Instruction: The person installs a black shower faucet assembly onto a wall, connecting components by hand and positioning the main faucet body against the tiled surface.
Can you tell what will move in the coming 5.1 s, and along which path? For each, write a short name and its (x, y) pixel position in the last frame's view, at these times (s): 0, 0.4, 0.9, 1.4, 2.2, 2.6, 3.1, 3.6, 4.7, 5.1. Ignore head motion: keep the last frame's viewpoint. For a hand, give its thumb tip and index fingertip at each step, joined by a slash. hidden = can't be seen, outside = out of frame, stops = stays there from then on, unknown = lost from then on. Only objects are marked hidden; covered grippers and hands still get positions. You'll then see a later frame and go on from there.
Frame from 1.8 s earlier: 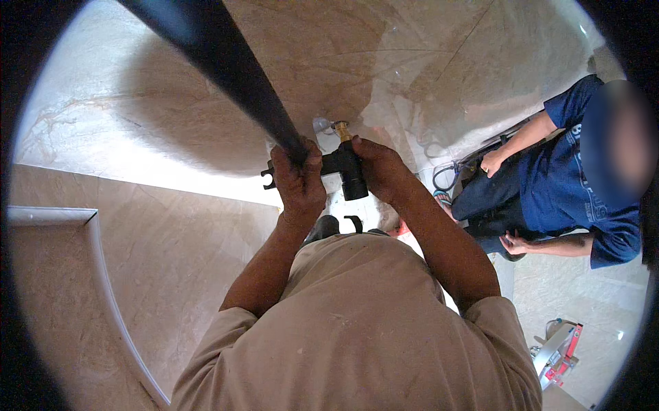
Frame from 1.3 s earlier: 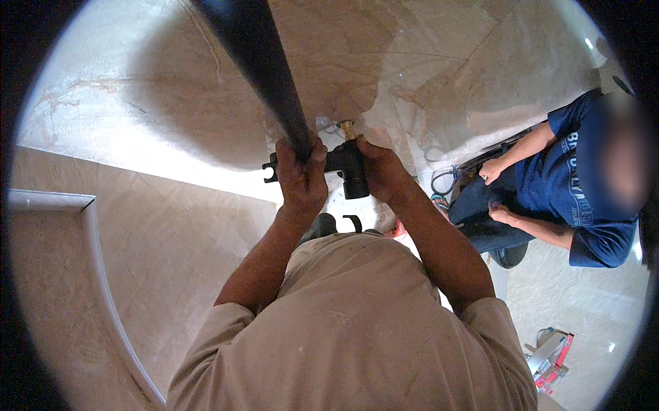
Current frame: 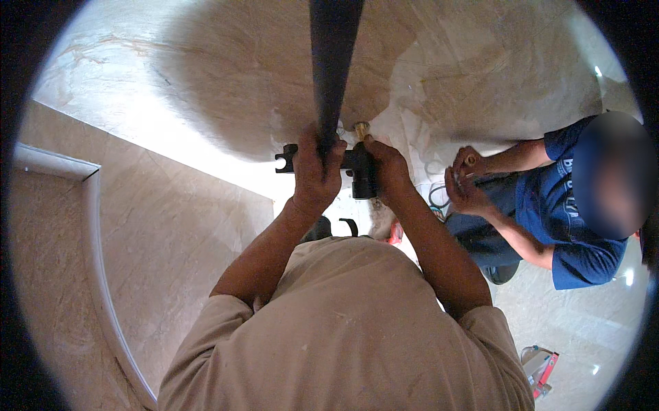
black shower faucet assembly with riser pipe: (348, 159) (350, 158) (352, 158) (354, 157) (356, 157) (354, 155) (356, 156) (348, 157) (329, 162) (331, 156)
left hand: (335, 143)/(329, 135) (339, 141)/(330, 133) (340, 140)/(331, 133) (340, 140)/(333, 133) (345, 138)/(335, 129) (342, 137)/(332, 128) (344, 138)/(335, 131) (339, 132)/(328, 121) (313, 125)/(319, 123) (278, 141)/(285, 143)
right hand: (368, 136)/(355, 150) (371, 135)/(359, 151) (375, 136)/(357, 149) (372, 138)/(361, 148) (378, 133)/(358, 149) (378, 134)/(360, 149) (372, 131)/(358, 150) (371, 138)/(359, 145) (325, 66)/(341, 32) (334, 49)/(343, 17)

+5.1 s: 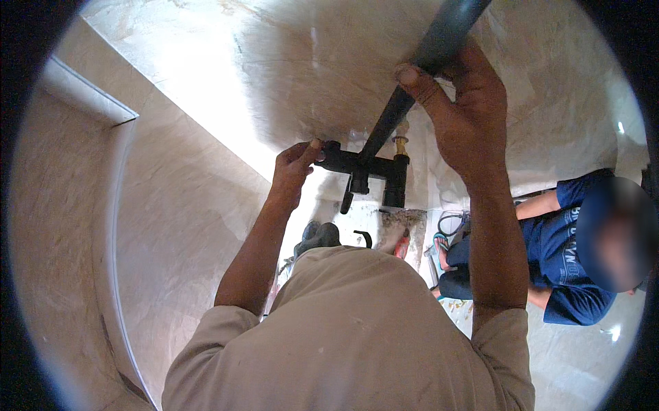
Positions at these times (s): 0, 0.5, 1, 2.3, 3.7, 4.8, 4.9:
black shower faucet assembly with riser pipe: (367, 164) (372, 163) (373, 165) (311, 131) (368, 168) (317, 139) (316, 137)
left hand: (314, 140)/(318, 144) (325, 143)/(328, 141) (326, 142)/(329, 140) (318, 152)/(325, 151) (347, 158)/(339, 140) (301, 140)/(299, 133) (302, 139)/(299, 133)
right hand: (403, 70)/(415, 44) (401, 73)/(419, 46) (399, 84)/(414, 58) (400, 150)/(424, 123) (419, 184)/(415, 161) (308, 69)/(322, 55) (309, 69)/(323, 54)

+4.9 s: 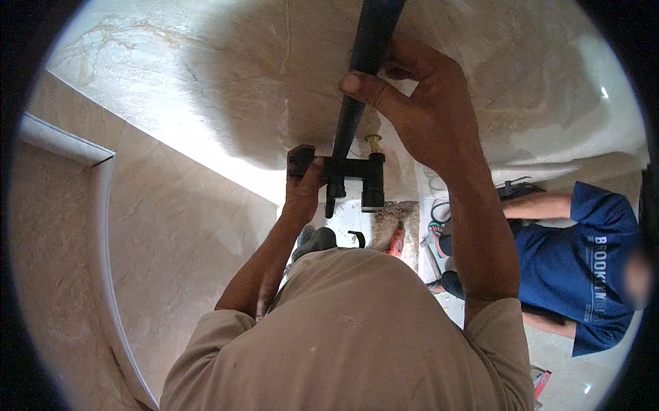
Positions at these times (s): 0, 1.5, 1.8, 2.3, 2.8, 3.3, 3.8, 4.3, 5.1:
black shower faucet assembly with riser pipe: (343, 167) (364, 162) stops
left hand: (319, 161)/(313, 151) (348, 156)/(349, 156) (346, 153)/(353, 156) stops
right hand: (346, 90)/(361, 65) (428, 125)/(429, 122) (405, 154)/(393, 158) (399, 155)/(387, 159) (404, 151)/(389, 156) (406, 146)/(391, 152) (401, 148)/(388, 155) (406, 146)/(392, 154) (408, 144)/(392, 153)

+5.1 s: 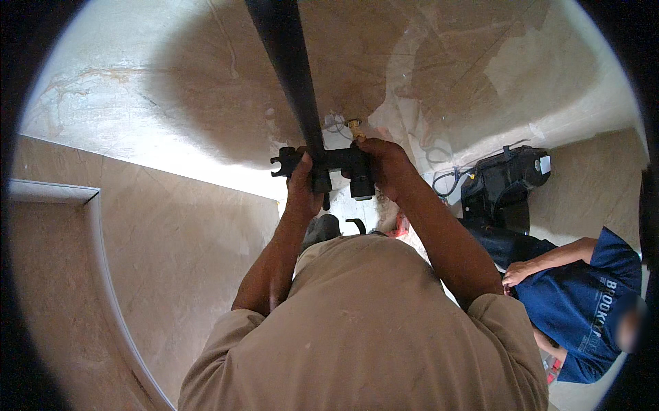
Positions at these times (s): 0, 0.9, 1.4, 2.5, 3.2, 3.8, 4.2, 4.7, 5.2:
black shower faucet assembly with riser pipe: (328, 159) (329, 165) (327, 187) (329, 196) (360, 223) (431, 331) (459, 347) (521, 377) (556, 371)
brass threaded pipe fitting: (355, 128) (355, 128) (351, 129) (343, 129) (421, 195) (451, 368) (470, 392) (476, 406) outside
left hand: (302, 154)/(317, 151) (303, 158)/(316, 155) (301, 182)/(318, 176) (290, 190)/(307, 178) (321, 180)/(340, 175) (444, 285)/(438, 285) (469, 320)/(463, 319) (534, 347)/(527, 348) (572, 357)/(563, 356)
right hand: (364, 132)/(351, 144) (356, 143)/(353, 151) (358, 129)/(348, 141) (343, 135)/(342, 134) (416, 188)/(412, 167) (466, 363)/(489, 350) (488, 383)/(490, 375) (481, 402)/(481, 401) outside

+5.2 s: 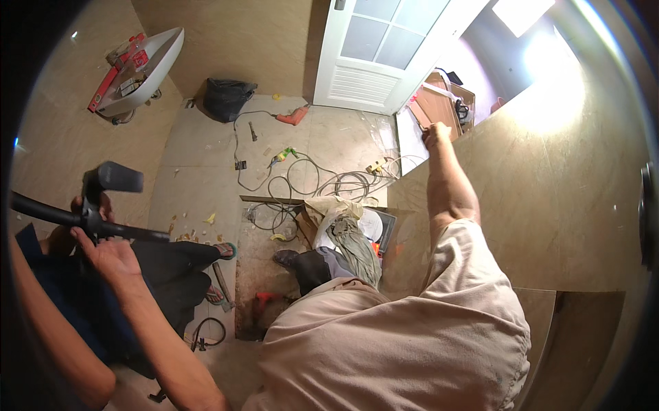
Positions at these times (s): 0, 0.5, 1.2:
black shower faucet assembly with riser pipe: (93, 211) (57, 152) hidden
brass threaded pipe fitting: (429, 127) (455, 119) (401, 30)
left hand: (73, 230)/(87, 204) (143, 250)/(132, 234) (267, 364)/(269, 364)
right hand: (430, 124)/(431, 125) (460, 119)/(461, 120) (400, 32)/(393, 27)

